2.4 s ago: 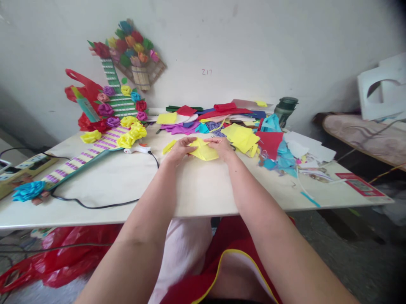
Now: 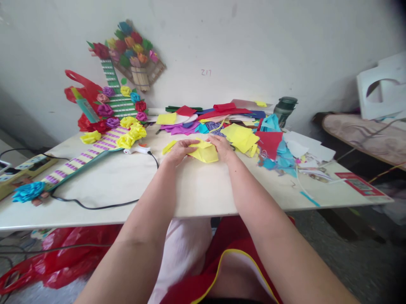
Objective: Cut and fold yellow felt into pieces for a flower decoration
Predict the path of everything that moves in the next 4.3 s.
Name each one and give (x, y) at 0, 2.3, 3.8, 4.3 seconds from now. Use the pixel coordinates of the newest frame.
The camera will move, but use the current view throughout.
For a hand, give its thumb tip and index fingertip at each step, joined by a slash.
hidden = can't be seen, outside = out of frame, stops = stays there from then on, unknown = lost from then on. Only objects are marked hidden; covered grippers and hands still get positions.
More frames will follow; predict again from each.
right hand: (207, 136)/(206, 142) (200, 145)/(205, 147) (203, 139)/(204, 145) (202, 144)/(206, 147)

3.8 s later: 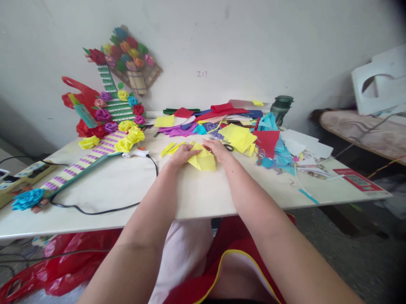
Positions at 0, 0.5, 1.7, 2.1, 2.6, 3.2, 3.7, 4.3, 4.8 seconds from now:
folded yellow felt piece: (202, 158) (200, 155) (199, 154) (190, 143) (194, 147) (197, 152) stops
right hand: (201, 140)/(203, 147) (200, 145)/(204, 148) (199, 144)/(202, 147) (197, 140)/(197, 147) (197, 149)/(200, 150) (201, 146)/(206, 148) (203, 146)/(204, 147) stops

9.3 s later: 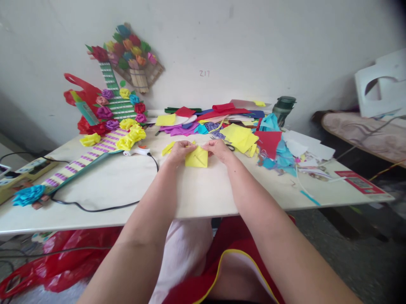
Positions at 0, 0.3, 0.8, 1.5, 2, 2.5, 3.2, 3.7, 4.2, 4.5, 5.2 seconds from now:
folded yellow felt piece: (197, 157) (198, 158) (199, 158) (198, 158) (198, 158) (198, 152) (199, 148) (198, 147) (198, 146) stops
right hand: (200, 147)/(204, 149) (200, 148)/(203, 150) (200, 147)/(202, 149) (200, 147)/(202, 150) (197, 149)/(201, 152) (200, 145)/(201, 147) (200, 146)/(199, 139) (199, 145)/(199, 137) stops

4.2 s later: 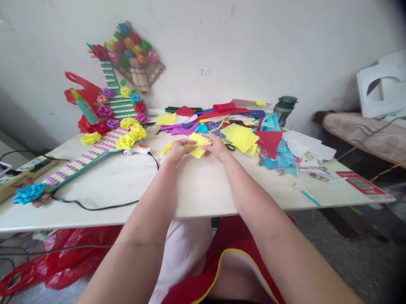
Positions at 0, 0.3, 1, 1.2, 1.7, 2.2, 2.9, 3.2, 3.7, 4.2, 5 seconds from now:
folded yellow felt piece: (199, 145) (198, 144) (197, 144) (198, 144) (198, 144) (197, 143) (192, 140) (192, 140) (195, 141) stops
left hand: (197, 147)/(195, 143) (197, 146)/(194, 143) (196, 145)/(193, 142) (196, 145)/(193, 142) (196, 145)/(193, 142) (196, 145)/(192, 142) (192, 143)/(188, 139) (191, 144)/(188, 139) (192, 146)/(192, 141) stops
right hand: (199, 147)/(200, 134) (199, 146)/(199, 135) (199, 150)/(201, 135) (199, 150)/(201, 135) (199, 148)/(200, 135) (198, 146)/(200, 134) (203, 143)/(200, 130) (198, 148)/(190, 143) (194, 147)/(195, 149) (195, 145)/(199, 150) (202, 139)/(202, 140)

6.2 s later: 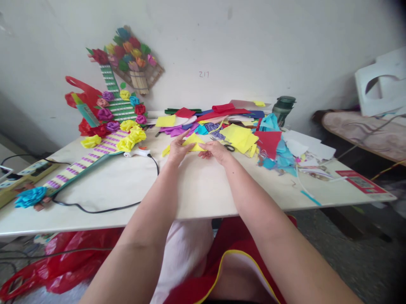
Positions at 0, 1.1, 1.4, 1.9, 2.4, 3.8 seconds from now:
left hand: (197, 145)/(191, 132) (190, 137)/(193, 141) (194, 142)/(193, 149) (197, 147)/(195, 149) stops

